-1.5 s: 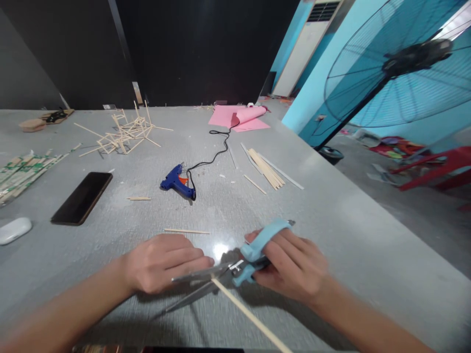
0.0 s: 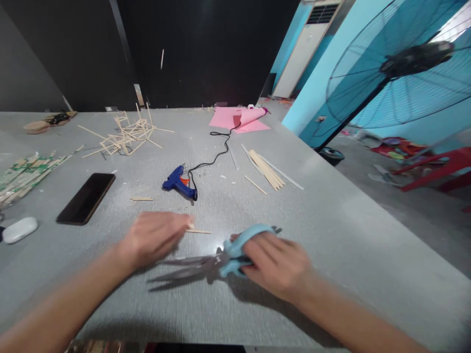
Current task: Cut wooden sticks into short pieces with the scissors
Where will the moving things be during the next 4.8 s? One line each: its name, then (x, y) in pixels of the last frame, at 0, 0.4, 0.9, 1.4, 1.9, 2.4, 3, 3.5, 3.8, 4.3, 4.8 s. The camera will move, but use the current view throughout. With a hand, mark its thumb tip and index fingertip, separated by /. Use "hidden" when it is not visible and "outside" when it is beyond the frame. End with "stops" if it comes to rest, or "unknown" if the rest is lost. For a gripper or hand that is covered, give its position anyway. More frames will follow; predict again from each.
light blue scissors: (223, 262) (264, 216) (238, 208) (252, 202) (257, 220) (254, 215) (255, 214) (270, 223) stops
thin wooden stick: (190, 226) (185, 218) (180, 211) (171, 194) (166, 186) (178, 197) (194, 210) (177, 223) (164, 212) (184, 210) (198, 207)
short wooden stick: hidden hidden hidden hidden hidden hidden (193, 221) (198, 228) (187, 221) (201, 228) (201, 219)
left hand: (184, 233)/(198, 228) (194, 238)/(204, 231) (182, 216)/(184, 218) (174, 201)/(176, 206) (165, 187)/(168, 193) (160, 152)/(153, 152) (184, 213)/(178, 216) (188, 211)/(185, 219) (174, 193)/(185, 198) (201, 217)/(199, 223) unknown
right hand: (247, 252)/(246, 256) (243, 227)/(250, 230) (242, 220)/(250, 222) (264, 217)/(267, 212) (276, 229)/(276, 234) (269, 226)/(270, 232) (273, 217)/(279, 231) (239, 225)/(229, 221) (204, 222)/(200, 220) (191, 225)/(192, 230) (197, 223)/(197, 227)

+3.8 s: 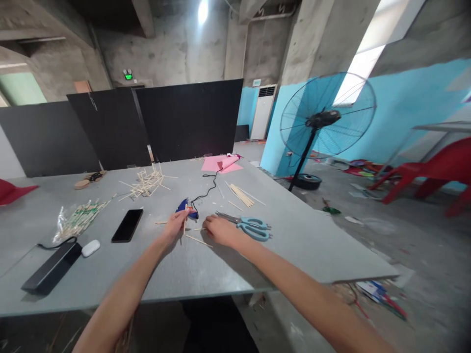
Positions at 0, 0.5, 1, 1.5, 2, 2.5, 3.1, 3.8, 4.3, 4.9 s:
thin wooden stick: (185, 222) (196, 218) (203, 215) (206, 219) (207, 219) (211, 217) (208, 222) (206, 224) (205, 224) (209, 219)
short wooden stick: (199, 240) (199, 240) (198, 235) (197, 230) (199, 232) (199, 231) (195, 238) (194, 237) (194, 237) hidden
short wooden stick: (198, 229) (206, 226) (205, 220) (206, 222) (207, 223) (212, 220) (208, 225) (205, 227) (205, 227) (209, 223)
left hand: (190, 209)/(195, 214) (205, 218)/(205, 226) unknown
right hand: (208, 231)/(206, 230) (201, 227)/(202, 233) (203, 223)/(204, 229) (204, 225)/(203, 223) (205, 225)/(205, 226) (210, 218)/(205, 208) (205, 222)/(209, 230) (203, 224)/(209, 233) (203, 224)/(209, 232) (206, 217)/(210, 227)

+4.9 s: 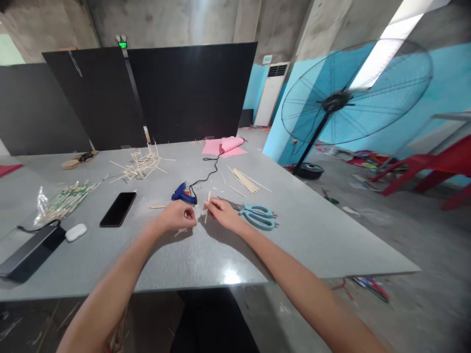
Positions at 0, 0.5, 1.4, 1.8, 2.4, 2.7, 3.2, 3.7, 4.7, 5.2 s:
thin wooden stick: (208, 205) (197, 210) (201, 210) (192, 209) hidden hidden hidden (187, 212) (187, 211) (184, 211)
left hand: (192, 221)/(193, 223) (196, 207)/(194, 207) (199, 209)/(198, 210) (194, 209)/(195, 209) (193, 224)/(194, 227) (194, 223)/(195, 226) (193, 224)/(195, 226) (188, 205)/(188, 209) (180, 215)/(180, 215) (176, 212)/(177, 210)
right hand: (204, 203)/(208, 214) (200, 210)/(204, 221) (200, 212)/(204, 222) (203, 206)/(207, 217) (202, 210)/(208, 220) stops

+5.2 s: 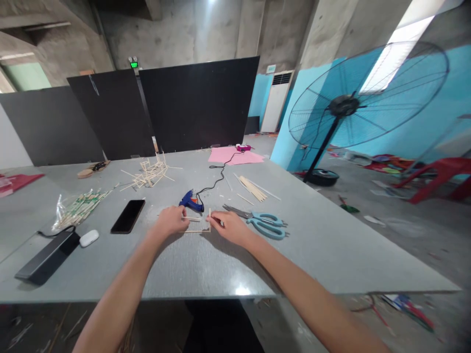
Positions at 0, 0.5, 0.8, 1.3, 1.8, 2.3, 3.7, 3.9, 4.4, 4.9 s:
thin wooden stick: (191, 219) (178, 207) (189, 212) (198, 213) (195, 211) (197, 212) hidden hidden hidden hidden
left hand: (184, 220)/(184, 217) (187, 209)/(188, 215) (196, 206)/(210, 215) (209, 211)/(217, 209) (207, 216)/(205, 217) (213, 215)/(209, 217) (212, 217)/(208, 220) stops
right hand: (208, 219)/(213, 228) (208, 219)/(212, 227) (209, 219)/(210, 226) (209, 220)/(210, 226) (209, 219)/(210, 225) (210, 223)/(210, 223) (258, 195)/(254, 194) (258, 198)/(254, 197) (262, 200)/(261, 201) (263, 201)/(262, 201)

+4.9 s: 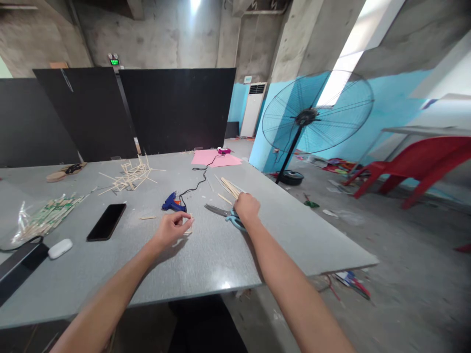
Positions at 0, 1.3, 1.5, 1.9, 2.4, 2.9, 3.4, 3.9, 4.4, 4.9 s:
thin wooden stick: hidden (190, 217) (190, 217) (193, 224) (195, 227) (195, 233) stops
long wooden stick: (231, 190) (217, 198) (221, 197) (204, 220) stops
left hand: (193, 219)/(191, 223) (192, 220)/(193, 223) (192, 217)/(194, 221) (198, 219)/(202, 223) (201, 225)/(204, 230) (204, 228)/(204, 234) (205, 229)/(202, 236) (205, 228)/(205, 235) (207, 230)/(204, 241) (205, 230)/(203, 240)
right hand: (241, 201)/(240, 201) (236, 182)/(237, 187) (242, 182)/(243, 187) (217, 192)/(220, 197) (210, 196)/(211, 200) stops

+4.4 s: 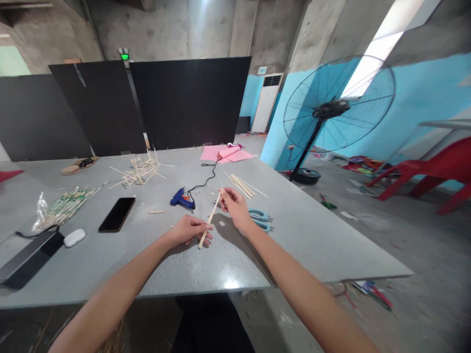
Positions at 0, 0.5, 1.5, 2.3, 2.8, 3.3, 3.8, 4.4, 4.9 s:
thin wooden stick: (204, 233) (204, 233) (203, 234) (203, 229) (204, 226) stops
long wooden stick: (210, 219) (210, 219) (210, 218) (206, 220) (204, 231) (203, 242) stops
left hand: (215, 227)/(212, 237) (214, 227)/(211, 237) (213, 226)/(213, 235) (210, 220)/(211, 228) (209, 220)/(211, 226) (207, 216)/(209, 224) (207, 216)/(209, 224) (207, 219)/(210, 226) (205, 216)/(208, 223)
right hand: (219, 190)/(220, 193) (220, 189)/(220, 193) (220, 190)/(218, 192) (207, 204)/(205, 209) (210, 200)/(208, 202) (205, 206)/(204, 208) (205, 207)/(203, 208) (204, 210)/(200, 210) (205, 205)/(204, 210)

